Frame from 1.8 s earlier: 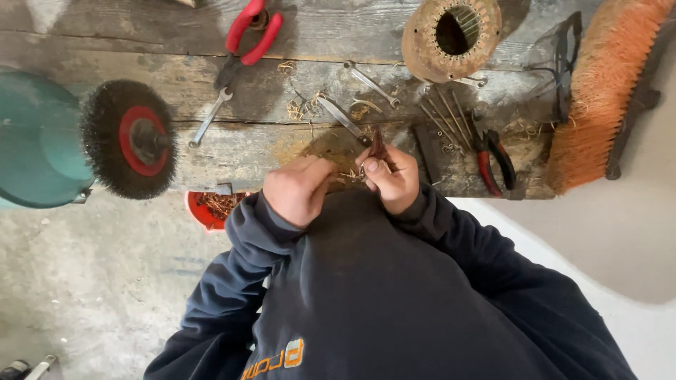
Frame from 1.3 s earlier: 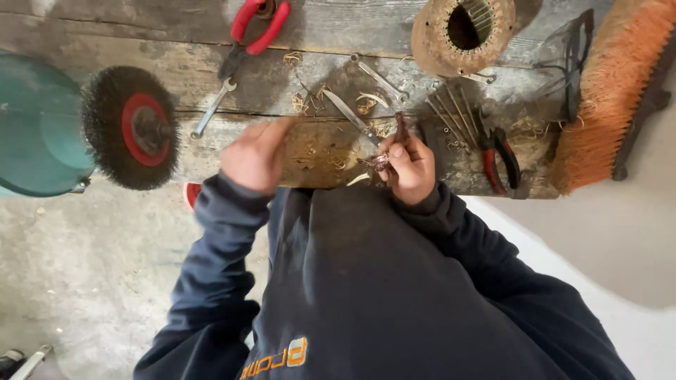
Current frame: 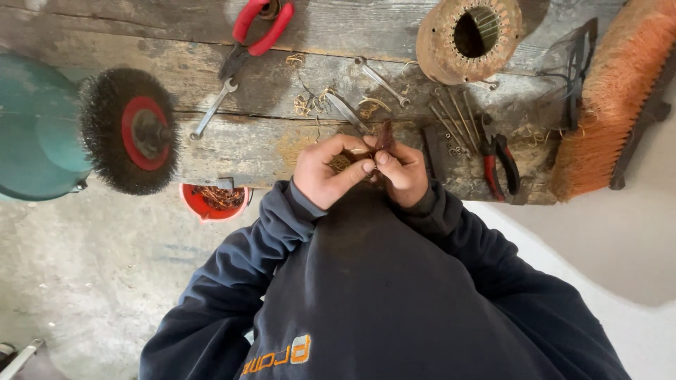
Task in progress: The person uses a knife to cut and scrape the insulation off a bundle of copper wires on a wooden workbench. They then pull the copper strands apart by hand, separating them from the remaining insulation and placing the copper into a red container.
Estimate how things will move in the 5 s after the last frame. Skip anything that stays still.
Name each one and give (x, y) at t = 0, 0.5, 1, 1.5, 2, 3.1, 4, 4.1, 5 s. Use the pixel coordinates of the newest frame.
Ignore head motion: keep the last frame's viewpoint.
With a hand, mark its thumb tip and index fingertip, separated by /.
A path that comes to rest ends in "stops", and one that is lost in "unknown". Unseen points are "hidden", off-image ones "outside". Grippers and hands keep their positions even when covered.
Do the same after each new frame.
copper wire bundle: (380, 148) (378, 151) (383, 152) (388, 149) (388, 151) (499, 121) (336, 156) (331, 154) (332, 189)
cream insulation strip: hidden hidden hidden (357, 175) (361, 174) (288, 169) (268, 43) stops
left hand: (367, 162)/(363, 153) (372, 165)/(363, 156) (346, 142)/(342, 137) (333, 142)/(322, 138) (361, 183)/(348, 184) (289, 190)/(279, 195) (340, 166)/(338, 133) (334, 163)/(338, 142) (327, 179)/(341, 202)
right hand: (380, 155)/(368, 144) (377, 157)/(364, 142) (393, 153)/(375, 143) (400, 148)/(382, 141) (400, 141)/(386, 138) (517, 119)/(502, 124) (349, 178)/(339, 156) (350, 177)/(341, 157) (339, 184)/(331, 164)

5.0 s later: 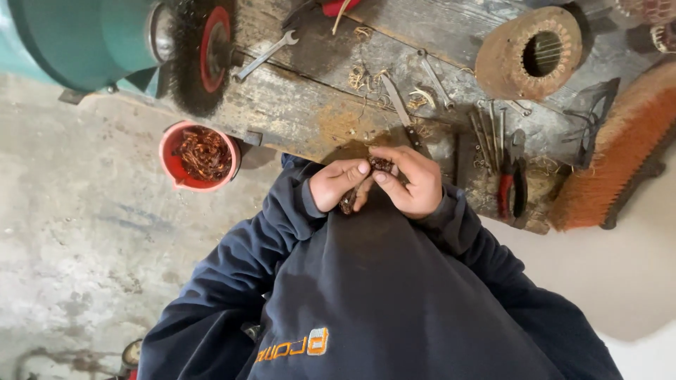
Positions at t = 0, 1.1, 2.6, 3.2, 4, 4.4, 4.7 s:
dark-handled knife: (401, 111) (401, 111) (401, 111) (401, 111) (409, 48) (413, 15) (396, 26)
clump of pale insulation and string scraps: (364, 79) (364, 79) (364, 79) (364, 79) (364, 79) (364, 79) (403, 122)
left hand: (362, 163)/(366, 190) (225, 174)/(233, 174) (371, 128)/(386, 87) (389, 129)/(408, 115) (383, 47)/(382, 39) (381, 41)/(396, 21) (386, 137)/(395, 89)
right hand: (377, 171)/(376, 149) (342, 169)/(333, 153) (423, 124)/(428, 95) (450, 128)/(456, 103) (454, 105)/(461, 93) (456, 96)/(459, 99) (419, 133)/(422, 121)

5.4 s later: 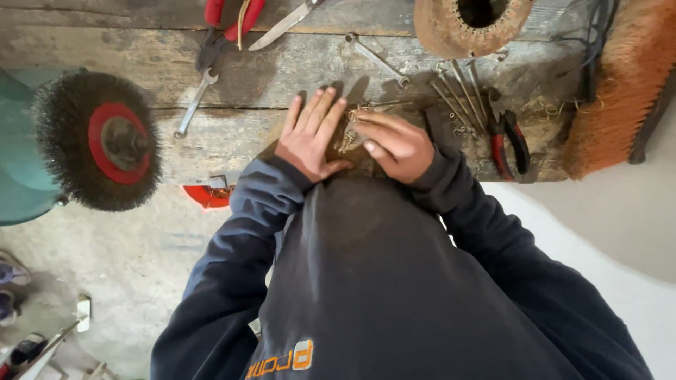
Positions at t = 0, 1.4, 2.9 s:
clump of pale insulation and string scraps: (352, 129) (356, 148) (285, 149)
left hand: (349, 167)/(340, 99) (348, 157)/(356, 136) (298, 154)/(294, 148)
right hand: (368, 145)/(356, 127) (365, 150)/(363, 143) (341, 150)/(337, 142)

